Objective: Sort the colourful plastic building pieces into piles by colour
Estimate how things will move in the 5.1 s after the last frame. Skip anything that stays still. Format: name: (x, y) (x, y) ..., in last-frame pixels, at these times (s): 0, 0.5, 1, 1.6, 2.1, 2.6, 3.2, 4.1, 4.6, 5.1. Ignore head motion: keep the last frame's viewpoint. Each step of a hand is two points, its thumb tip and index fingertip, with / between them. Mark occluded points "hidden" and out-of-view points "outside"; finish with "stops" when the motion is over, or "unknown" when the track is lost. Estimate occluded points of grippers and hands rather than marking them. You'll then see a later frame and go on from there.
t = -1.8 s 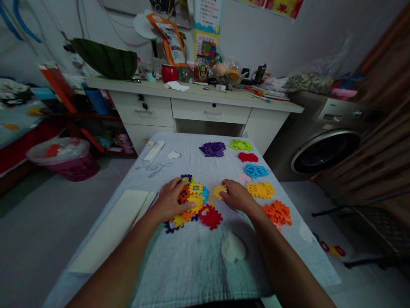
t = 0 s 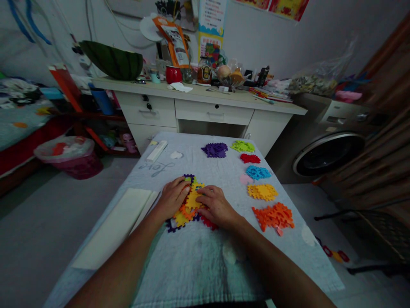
solid yellow building piece: (194, 198) (206, 193) (222, 189) (244, 182) (266, 188) hidden hidden hidden hidden hidden
yellow window building piece: (199, 187) (199, 187) (199, 187) (199, 187) (199, 187) (199, 187) (225, 184) (249, 187) hidden hidden
blue building piece: (209, 191) (209, 191) (209, 191) (209, 191) (209, 191) (209, 191) (209, 191) (209, 191) (208, 193) (220, 184)
left hand: (187, 188)/(191, 184) (191, 193)/(197, 188) (192, 192)/(194, 185) (190, 189)/(189, 182) (190, 190)/(189, 182) (190, 190)/(189, 183) (191, 193)/(190, 185) (189, 188)/(190, 183) (188, 186)/(189, 178) (188, 184)/(188, 176)
right hand: (197, 211)/(195, 202) (213, 189)/(208, 192) (227, 183)/(224, 183) (244, 190)/(242, 177) (266, 190)/(268, 182) (215, 198)/(212, 184) (226, 192)/(225, 182) (248, 191)/(245, 183) (210, 202)/(206, 190) (222, 189)/(219, 184)

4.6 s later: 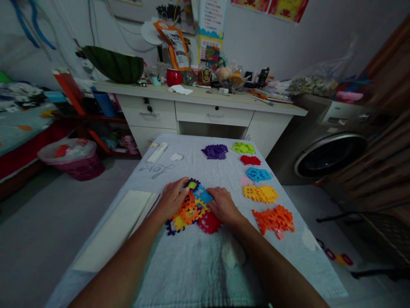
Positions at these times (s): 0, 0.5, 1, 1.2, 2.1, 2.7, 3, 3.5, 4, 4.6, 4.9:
blue building piece: (206, 196) (219, 187) (212, 199) (215, 195) (253, 172) hidden hidden hidden hidden hidden hidden
solid red building piece: (209, 222) (209, 222) (209, 222) (209, 222) (209, 222) (209, 222) (210, 210) (210, 208) (211, 193) (218, 192) (220, 192)
yellow square frame piece: hidden (212, 204) (212, 204) (212, 204) (212, 204) (208, 205) (208, 195) (207, 192) hidden hidden hidden
purple square frame piece: (172, 228) (172, 228) (172, 228) (172, 228) (172, 228) (172, 228) (172, 228) (180, 218) (184, 202) stops
orange patterned building piece: (190, 211) (190, 211) (188, 219) (190, 216) (192, 194) (193, 185) (193, 182) (195, 179) stops
yellow toothed building piece: (179, 222) (179, 222) hidden hidden hidden hidden hidden hidden (189, 195) stops
left hand: (187, 188)/(189, 180) (187, 186)/(188, 178) (185, 242)/(191, 191) (186, 237)/(191, 192) (195, 205)/(192, 184) (190, 195)/(192, 183) (188, 192)/(192, 183) (185, 232)/(187, 187) (191, 207)/(193, 187) (197, 206)/(197, 187) (195, 207)/(191, 184)
right hand: (209, 205)/(205, 192) (222, 191)/(219, 186) (214, 207)/(213, 194) (218, 203)/(215, 190) (255, 174)/(251, 167) (209, 217)/(206, 195) (212, 200)/(208, 193) (209, 224)/(207, 196) (217, 191)/(212, 194) (220, 195)/(219, 180) (219, 200)/(217, 185)

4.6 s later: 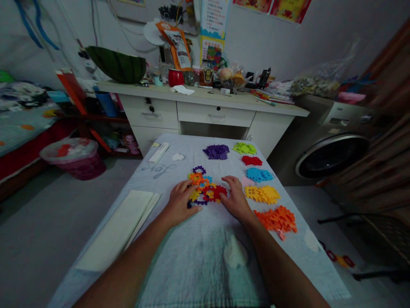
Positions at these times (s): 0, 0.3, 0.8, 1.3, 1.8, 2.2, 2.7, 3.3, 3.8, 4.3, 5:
solid red building piece: (220, 192) (221, 193) (245, 162) (256, 157) hidden hidden hidden hidden hidden hidden hidden
yellow square frame piece: hidden hidden (218, 194) (218, 194) (218, 194) (219, 192) (218, 192) (225, 197) (250, 189) (251, 191) hidden
left hand: (199, 207)/(199, 187) (196, 208)/(193, 184) (196, 205)/(195, 186) (193, 202)/(194, 186) stops
right hand: (222, 195)/(221, 181) (221, 201)/(219, 185) (240, 167)/(244, 163) (254, 158)/(258, 157) (257, 156)/(259, 155) (221, 198)/(215, 184) (227, 196)/(221, 195) (230, 202)/(227, 188) (250, 196)/(246, 183) (250, 196)/(247, 182) (223, 201)/(220, 200)

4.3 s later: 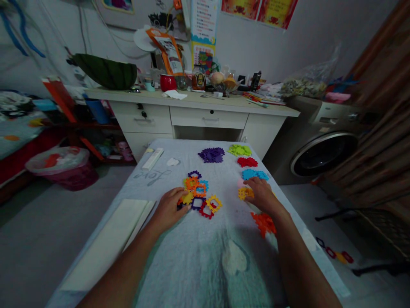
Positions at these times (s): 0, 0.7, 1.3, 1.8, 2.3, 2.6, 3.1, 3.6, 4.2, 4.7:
red square frame piece: (208, 210) (208, 210) (208, 210) (208, 210) (208, 210) (208, 210) (208, 210) (208, 209) (217, 202) (225, 199)
yellow square frame piece: (214, 204) (215, 200) (228, 199) (229, 199) (247, 191) (250, 193) (246, 192) hidden hidden hidden
right hand: (246, 198)/(242, 184) (219, 206)/(215, 204) (227, 207)/(225, 192) (231, 207)/(226, 193) (254, 197)/(244, 182) (259, 199)/(249, 183) (251, 198)/(242, 184) (209, 218)/(205, 205) (219, 202)/(218, 191) (225, 205)/(219, 193)

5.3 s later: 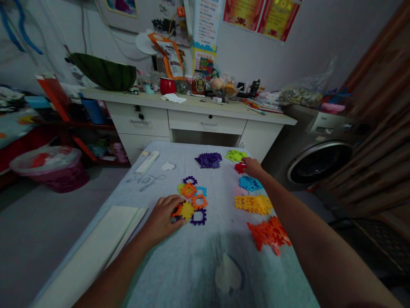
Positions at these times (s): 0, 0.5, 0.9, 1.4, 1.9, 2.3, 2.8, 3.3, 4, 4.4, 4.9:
right hand: (244, 169)/(242, 161) (242, 169)/(240, 164) (238, 171)/(235, 168) (239, 175)/(238, 173) (239, 173)/(236, 171) (237, 173)/(236, 161) (236, 173)/(236, 165) (237, 170)/(237, 164) (238, 170)/(237, 164) (226, 172)/(223, 166) (200, 206)/(195, 197)

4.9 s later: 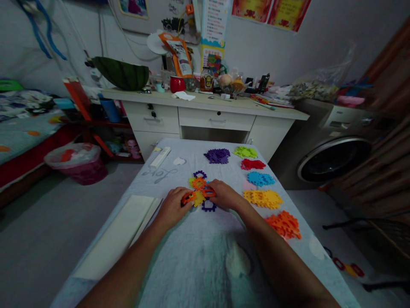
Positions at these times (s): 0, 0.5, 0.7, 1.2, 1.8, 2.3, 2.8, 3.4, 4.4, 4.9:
orange square frame piece: (209, 191) (209, 196) (211, 193) (214, 188) (226, 179) (267, 188) (269, 195) (286, 211) (290, 221) hidden
right hand: (210, 198)/(205, 190) (208, 206)/(205, 193) (211, 202)/(206, 189) (216, 193)/(211, 180) (226, 186)/(224, 176) (266, 195)/(263, 184) (269, 201)/(265, 188) (284, 219)/(278, 202) (285, 224)/(280, 213) (270, 216)/(266, 202)

